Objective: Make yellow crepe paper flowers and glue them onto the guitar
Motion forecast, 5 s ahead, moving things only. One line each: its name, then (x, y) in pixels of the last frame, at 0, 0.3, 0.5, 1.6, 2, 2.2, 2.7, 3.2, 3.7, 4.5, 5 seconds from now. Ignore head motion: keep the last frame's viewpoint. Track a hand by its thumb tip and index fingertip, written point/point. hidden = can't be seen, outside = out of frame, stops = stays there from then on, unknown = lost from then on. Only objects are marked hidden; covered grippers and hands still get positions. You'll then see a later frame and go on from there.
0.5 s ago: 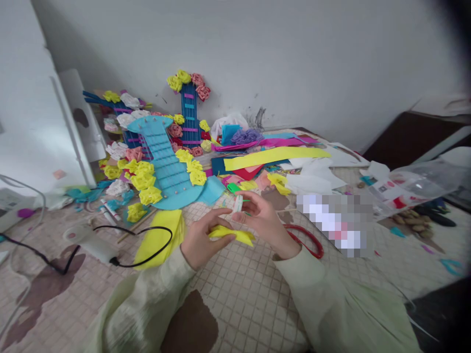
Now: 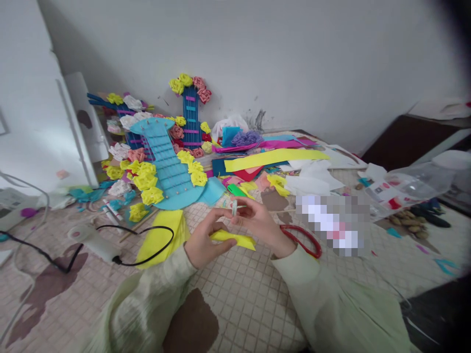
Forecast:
folded yellow crepe paper flower: (233, 238) (233, 239) (233, 243) (213, 252) (213, 248) (214, 248) (213, 249) (216, 263) (227, 268) (231, 270) (232, 256)
small white wire spool: (234, 209) (234, 209) (233, 207) (219, 203) (217, 201) (219, 202) (216, 198) (210, 195) (220, 198) (229, 213) (233, 220)
red and yellow scissors: (300, 240) (300, 240) (285, 244) (311, 238) (293, 235) (292, 234) (291, 233) (292, 243) (294, 263) stops
left hand: (236, 241)/(232, 219) (235, 241)/(238, 221) (235, 244)/(240, 218) (216, 254)/(230, 224) (217, 249)/(229, 222) (219, 250)/(231, 223) (217, 248)/(230, 218) (219, 267)/(222, 210) (229, 275)/(231, 211) (230, 273)/(242, 256) (231, 255)/(250, 238)
right hand: (229, 220)/(231, 201) (262, 211)/(264, 192) (284, 237)/(281, 225) (316, 264)/(290, 226) (297, 254)/(275, 232) unknown

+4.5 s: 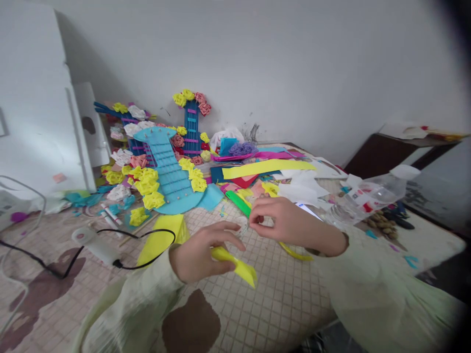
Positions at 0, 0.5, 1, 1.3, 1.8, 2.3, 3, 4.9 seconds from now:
folded yellow crepe paper flower: (235, 264) (236, 252) (237, 244) (234, 243) (245, 250) (239, 249) (231, 230) (205, 234)
small white wire spool: (233, 212) (236, 220) (236, 219) (239, 225) (239, 225) (233, 211) (266, 223) (264, 206)
left hand: (234, 267)/(245, 251) (235, 251)/(251, 235) (229, 243)/(248, 236) (231, 245)/(253, 242) (236, 249)/(253, 242) (240, 250)/(246, 236) (234, 232)/(226, 204) (208, 232)/(209, 233)
right hand: (255, 224)/(253, 230) (255, 225)/(256, 231) (254, 224)/(260, 233) (255, 224)/(259, 232) (256, 222)/(251, 228) (243, 219)/(242, 213) (252, 221)/(247, 218) (211, 242)/(208, 233)

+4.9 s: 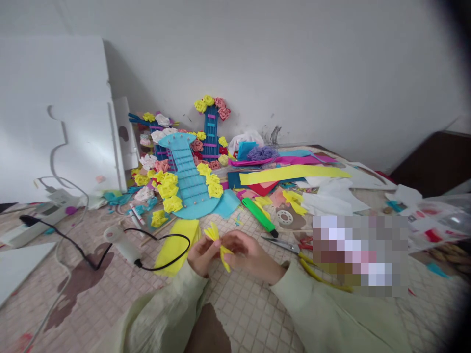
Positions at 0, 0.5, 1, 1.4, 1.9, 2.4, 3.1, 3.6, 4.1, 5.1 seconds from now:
folded yellow crepe paper flower: (219, 246) (220, 250) (223, 254) (225, 253) (228, 248) (228, 251) stops
left hand: (222, 244)/(223, 244) (222, 241)/(219, 249) (228, 248)/(223, 254) (229, 249)/(225, 253) (237, 273)/(224, 233) (227, 259)/(228, 242) (222, 253)/(225, 250) (224, 252)/(223, 243) (224, 255)/(225, 247) (223, 254)/(226, 252)
right hand: (224, 256)/(222, 244) (229, 252)/(223, 247) (229, 252)/(220, 237) (228, 254)/(228, 245) (231, 250)/(229, 248) (230, 251)/(230, 251) (230, 250)/(229, 250) (230, 252)/(230, 251) (229, 252)/(228, 251) (228, 253)/(225, 255)

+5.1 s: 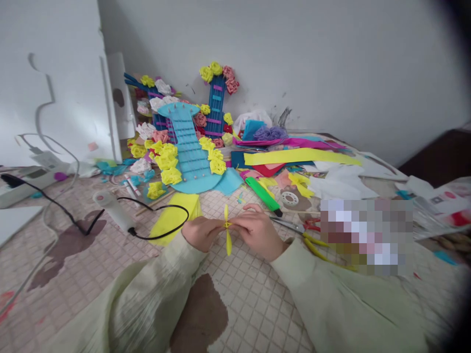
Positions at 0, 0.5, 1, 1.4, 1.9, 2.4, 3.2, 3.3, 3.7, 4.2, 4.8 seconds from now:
folded yellow crepe paper flower: (227, 226) (227, 226) (231, 230) (234, 234) (235, 233) (235, 225) (232, 228) stops
thin wooden stick: hidden hidden hidden (302, 208) (260, 197) (236, 194) (248, 209) (248, 209) (246, 207) (233, 218) (230, 220)
left hand: (225, 226)/(227, 225) (222, 226)/(224, 226) (226, 233)/(229, 227) (229, 238)/(231, 229) (232, 236)/(233, 227) (233, 230)/(230, 217) (233, 234)/(232, 230) (232, 234)/(231, 230) (236, 232)/(233, 231) (229, 224)/(225, 219) (230, 223)/(227, 220)
right hand: (230, 225)/(226, 227) (230, 224)/(227, 228) (284, 208)/(281, 210) (320, 206)/(318, 212) (257, 210)/(264, 218) (237, 217)/(237, 218) (234, 229)/(236, 224) (234, 230)/(236, 224) (236, 230)/(244, 230) (240, 217)/(241, 226) (243, 222)/(227, 215)

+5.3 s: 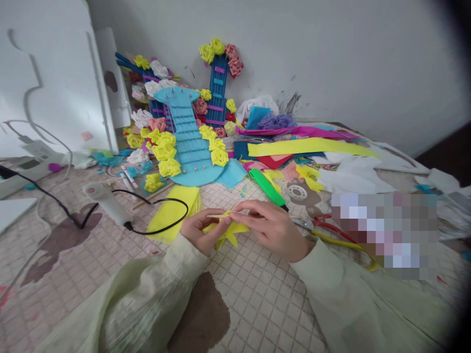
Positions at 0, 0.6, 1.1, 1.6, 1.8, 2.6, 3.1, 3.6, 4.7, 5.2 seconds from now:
thin wooden stick: (230, 216) (234, 221) (234, 218) (235, 218) (236, 218) (237, 218) (251, 216) (251, 215) (256, 217) (255, 217)
white hot glue gun: (109, 203) (109, 203) (109, 203) (109, 203) (109, 203) (109, 203) (109, 203) hidden (177, 266) (198, 268)
left hand: (232, 219)/(229, 216) (234, 225)/(233, 218) (236, 224)/(225, 201) (232, 220)/(225, 203) (233, 222)/(225, 203) (229, 219)/(224, 204) (148, 226)/(136, 213) unknown
right hand: (248, 219)/(228, 217) (238, 223)/(235, 212) (239, 219)/(236, 213) (241, 218)/(235, 209) (240, 219)/(237, 209) (239, 222)/(234, 218) (244, 214)/(240, 217) (245, 214)/(242, 218) (243, 217)/(240, 222) (243, 219)/(240, 224)

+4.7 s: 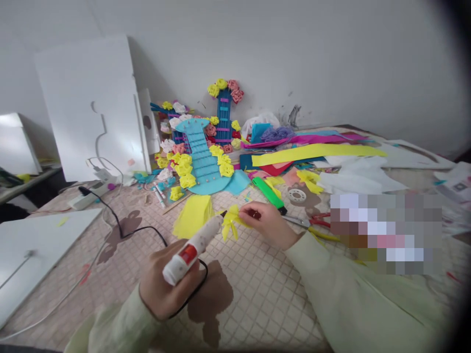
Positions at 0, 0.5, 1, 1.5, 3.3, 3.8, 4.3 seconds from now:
white hot glue gun: (193, 251) (210, 255) (213, 255) (216, 256) (155, 230) (128, 207) (134, 217)
left hand: (199, 262)/(203, 259) (206, 266)/(206, 265) (209, 264)/(206, 265) (210, 265)/(208, 265) (166, 237)/(162, 228) (141, 212)/(135, 219) (129, 216)/(106, 205)

